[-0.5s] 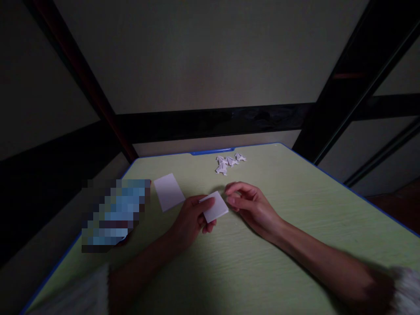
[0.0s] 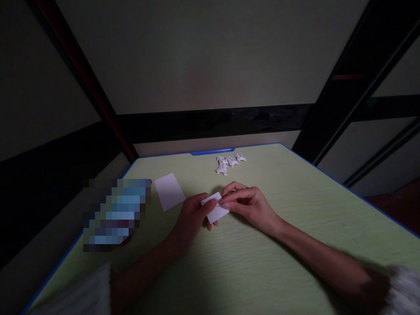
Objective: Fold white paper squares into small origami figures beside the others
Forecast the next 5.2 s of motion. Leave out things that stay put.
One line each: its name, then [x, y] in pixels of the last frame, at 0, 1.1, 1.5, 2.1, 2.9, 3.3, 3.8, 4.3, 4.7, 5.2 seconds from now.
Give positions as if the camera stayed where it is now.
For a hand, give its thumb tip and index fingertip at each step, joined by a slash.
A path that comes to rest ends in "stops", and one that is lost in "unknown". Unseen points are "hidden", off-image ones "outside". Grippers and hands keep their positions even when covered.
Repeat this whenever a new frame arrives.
folded white paper square: [215, 208] [220, 210] [219, 210] [218, 210] [219, 215] [221, 218] [229, 208] [228, 209] [227, 202] [228, 200]
left hand: [219, 201]/[217, 210] [227, 209]/[226, 218] [228, 209]/[224, 220] [224, 206]/[223, 217] [226, 210]/[222, 220] [230, 214]/[223, 224] [217, 202]/[219, 195] [219, 206]/[224, 202] stops
right hand: [223, 206]/[220, 203] [219, 202]/[221, 203] [220, 200]/[223, 202] [220, 200]/[225, 203] [220, 201]/[228, 214] [220, 201]/[228, 216] [227, 193]/[233, 204] [225, 195]/[229, 206] [226, 195]/[227, 202] [224, 194]/[223, 203]

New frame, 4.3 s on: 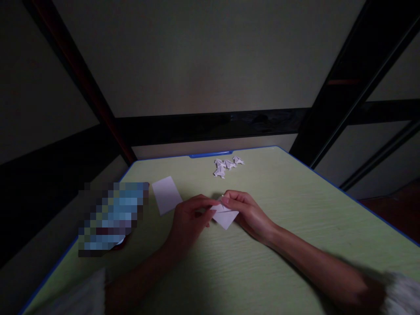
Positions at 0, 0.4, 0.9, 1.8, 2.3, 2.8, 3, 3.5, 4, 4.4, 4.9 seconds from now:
folded white paper square: [224, 214] [223, 206] [224, 204] [219, 212] [221, 214] [221, 218] [221, 220] [219, 219] [214, 206] [215, 221] [205, 202]
left hand: [215, 210]/[221, 206] [213, 208]/[220, 204] [216, 208]/[221, 206] [213, 205]/[209, 208] [219, 207]/[212, 208] [221, 210]/[209, 220] [220, 210]/[210, 222] [217, 206]/[206, 223] [217, 205]/[212, 217] [223, 210]/[214, 222] [208, 195]/[204, 205]
right hand: [221, 199]/[226, 210] [222, 199]/[223, 206] [220, 198]/[219, 207] [214, 206]/[218, 216] [214, 209]/[221, 217] [214, 215]/[222, 221] [214, 216]/[221, 222] [213, 215]/[220, 221] [215, 208]/[221, 215] [217, 206]/[223, 222] [232, 186]/[236, 192]

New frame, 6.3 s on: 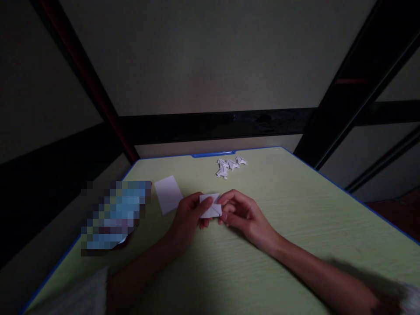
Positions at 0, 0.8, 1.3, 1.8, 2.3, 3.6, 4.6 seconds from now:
folded white paper square: [211, 206] [217, 210] [217, 213] [216, 213] [215, 213] [223, 215] [226, 218]
left hand: [214, 198]/[211, 209] [218, 205]/[215, 217] [223, 208]/[223, 217] [222, 209]/[222, 218] [222, 209]/[220, 217] [219, 210]/[218, 206] [220, 216]/[227, 209]
right hand: [219, 216]/[220, 207] [221, 205]/[226, 207] [220, 205]/[227, 208] [221, 205]/[226, 208] [222, 202]/[225, 214] [224, 200]/[231, 216] [223, 198]/[230, 212]

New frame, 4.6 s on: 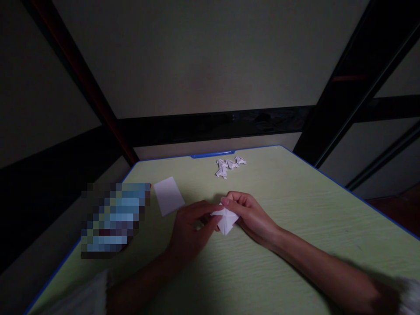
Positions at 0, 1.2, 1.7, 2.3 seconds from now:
folded white paper square: [225, 218] [228, 209] [230, 207] [224, 210]

